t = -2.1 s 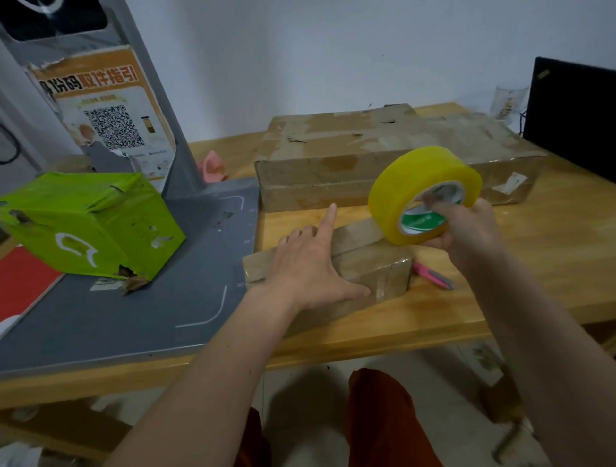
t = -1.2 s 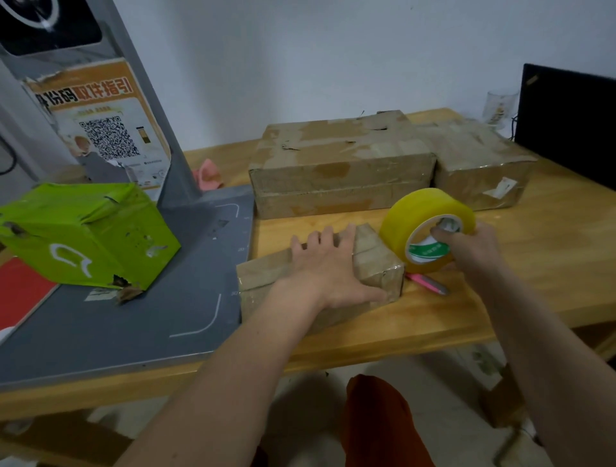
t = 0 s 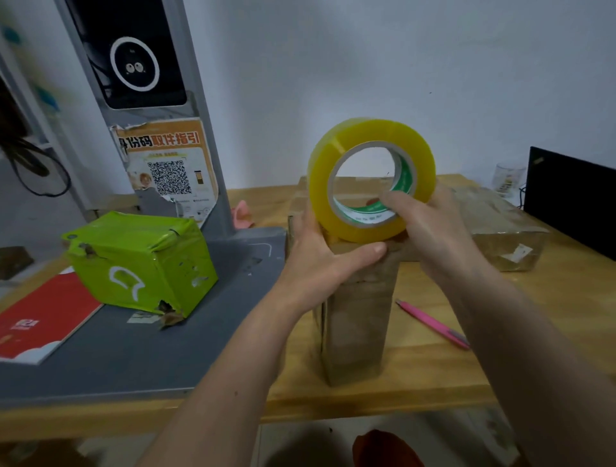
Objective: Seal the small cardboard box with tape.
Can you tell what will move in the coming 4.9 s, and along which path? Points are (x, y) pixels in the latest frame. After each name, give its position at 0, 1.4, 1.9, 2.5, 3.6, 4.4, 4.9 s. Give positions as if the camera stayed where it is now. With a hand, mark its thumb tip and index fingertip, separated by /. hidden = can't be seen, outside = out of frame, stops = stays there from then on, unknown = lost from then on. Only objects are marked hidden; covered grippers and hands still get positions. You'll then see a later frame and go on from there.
yellow packing tape roll: (372, 180) (327, 253) (337, 274) (354, 275) (396, 260) (433, 258) (367, 268)
small brown cardboard box with label: (354, 303) (351, 320) (341, 328) (349, 328) (356, 328) (355, 322) (279, 319)
left hand: (387, 248)/(338, 197) (338, 330)/(289, 256) (321, 357)/(279, 276) (341, 355)/(313, 274) (373, 351)/(337, 264) (389, 348)/(363, 261) (322, 348)/(315, 263)
right hand: (379, 192)/(377, 180) (326, 265)/(334, 245) (346, 280)/(346, 265) (356, 276)/(359, 272) (400, 274)/(402, 274) (431, 268)/(435, 262) (364, 281)/(369, 272)

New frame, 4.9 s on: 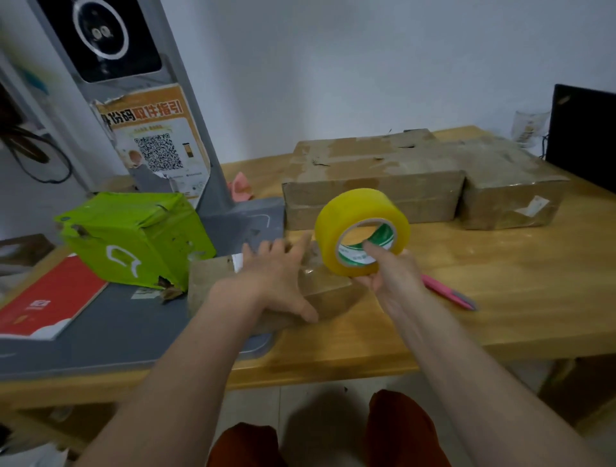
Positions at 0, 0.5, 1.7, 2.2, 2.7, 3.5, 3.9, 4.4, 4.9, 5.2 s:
yellow packing tape roll: (362, 232) (376, 245) (331, 121) (331, 120) (331, 121) (329, 121) (331, 121) (334, 123) (328, 119) (321, 120)
small brown cardboard box with label: (276, 289) (271, 282) (339, 252) (340, 257) (340, 257) (344, 259) (345, 259) (346, 261) (350, 260) (351, 258)
pink utility knife: (446, 292) (446, 292) (446, 292) (414, 234) (359, 192) (345, 188) (352, 186) (393, 185) (455, 166) (443, 196)
left hand: (316, 315)/(308, 230) (330, 292)/(307, 207) (353, 175)/(314, 122) (343, 125)/(315, 96) (351, 135)/(289, 80) (328, 133)/(273, 89) (331, 130)/(279, 86) (342, 134)/(280, 86) (339, 135)/(274, 81) (336, 139)/(266, 85)
right hand: (359, 245)/(364, 236) (375, 252)/(384, 246) (398, 219)/(401, 221) (409, 238)/(407, 236) (384, 206)/(372, 198) (372, 199)/(376, 203) (382, 186)/(373, 185) (374, 206)/(369, 203) (432, 177)/(419, 184) (446, 203)/(440, 196)

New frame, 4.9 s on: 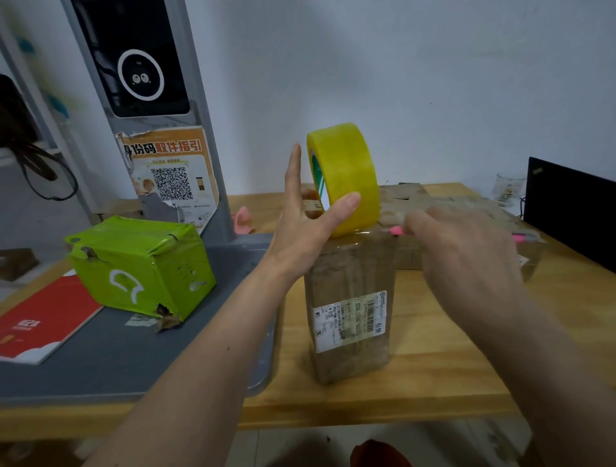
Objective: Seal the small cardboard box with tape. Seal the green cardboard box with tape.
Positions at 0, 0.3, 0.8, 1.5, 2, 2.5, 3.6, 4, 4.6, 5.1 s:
yellow packing tape roll: (344, 179) (337, 179) (326, 177) (251, 168) (177, 204) (96, 218) (192, 250) (222, 267) (195, 295) (203, 298)
small brown cardboard box with label: (350, 302) (351, 301) (354, 300) (346, 303) (353, 302) (290, 236) (231, 255) stops
pink utility knife: (452, 234) (437, 252) (406, 326) stops
left hand: (353, 194)/(299, 144) (350, 197)/(292, 145) (349, 186)/(278, 150) (265, 173)/(228, 161) (168, 198)/(186, 195) (82, 215)/(98, 209) (212, 261)/(157, 239) (244, 275)/(182, 259) (217, 296)/(139, 276) (219, 294)/(159, 277)
right hand: (430, 236)/(419, 241) (439, 257)/(434, 249) (434, 276)/(438, 255) (328, 267)/(339, 250) (343, 285)/(327, 208) (304, 228)/(336, 234) (238, 273)/(230, 274) (271, 296)/(268, 300) (251, 326)/(259, 332) (258, 326)/(265, 334)

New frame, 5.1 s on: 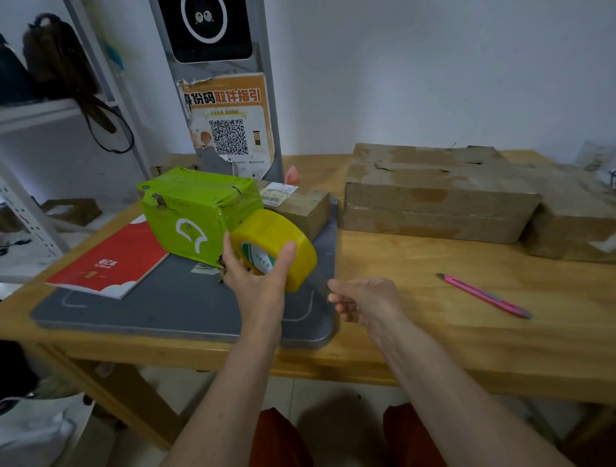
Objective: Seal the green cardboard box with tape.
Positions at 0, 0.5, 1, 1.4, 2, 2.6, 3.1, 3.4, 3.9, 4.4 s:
yellow packing tape roll: (273, 250) (286, 256) (315, 271) (322, 289) (349, 283) (342, 275) (345, 276) (349, 279) (355, 276) (356, 279)
left hand: (296, 247)/(230, 227) (278, 246)/(259, 248) (330, 266)/(282, 215) (341, 262)/(344, 252) (357, 289)/(370, 297) (352, 299)/(370, 300) (360, 293)/(381, 293) (363, 286)/(381, 285) (374, 299)/(384, 299) (372, 307)/(385, 307)
right hand: (324, 284)/(331, 292) (338, 264)/(346, 271) (329, 237)/(328, 247) (323, 234)/(329, 242) (338, 239)/(352, 264) (352, 251)/(340, 253) (354, 262)/(348, 258) (358, 258)/(351, 255) (366, 267)/(355, 254) (370, 273)/(358, 261)

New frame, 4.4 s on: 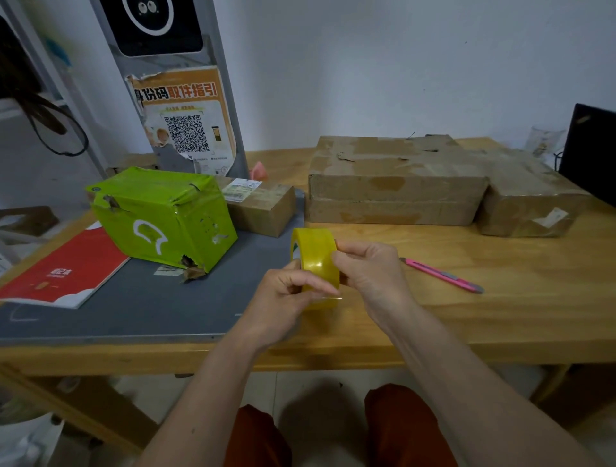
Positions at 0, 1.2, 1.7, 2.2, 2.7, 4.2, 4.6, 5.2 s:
yellow packing tape roll: (315, 268) (320, 269) (340, 273) (345, 271) (342, 271) (338, 273) stops
left hand: (331, 294)/(341, 293) (343, 294)/(352, 293) (357, 294)/(367, 291) (365, 291)/(378, 291) (364, 296)/(376, 294) (348, 291)/(358, 291) stops
right hand: (328, 261)/(315, 250) (339, 256)/(328, 263) (360, 257)/(352, 271) (360, 255)/(350, 265) (354, 257)/(353, 257) (355, 257)/(349, 244) (350, 261)/(347, 240) (349, 256)/(350, 252)

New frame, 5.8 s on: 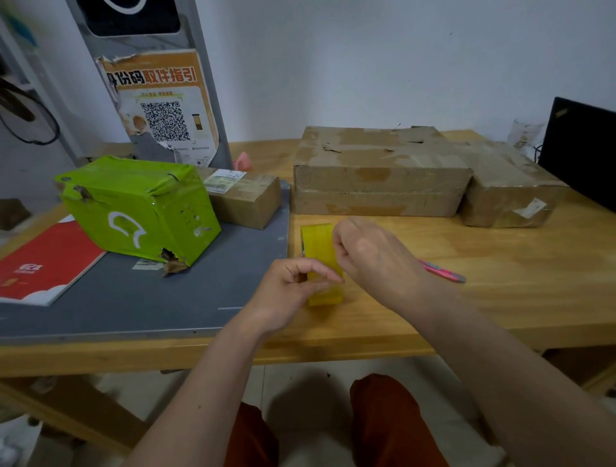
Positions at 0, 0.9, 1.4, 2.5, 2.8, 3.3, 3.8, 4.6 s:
yellow packing tape roll: (321, 265) (318, 266) (312, 265) (293, 278) (243, 272) (207, 294) (218, 290) (219, 277)
left hand: (331, 280)/(342, 281) (329, 282)/(339, 281) (325, 266)/(326, 227) (323, 257)/(311, 229) (284, 255)/(282, 230) (249, 291)/(254, 278) (255, 302)/(246, 275) (232, 238)/(204, 207)
right hand: (343, 250)/(340, 251) (339, 249)/(339, 253) (329, 237)/(328, 232) (326, 218)/(328, 214) (292, 225)/(296, 213) (253, 283)/(249, 284) (268, 283)/(271, 290) (285, 238)/(286, 239)

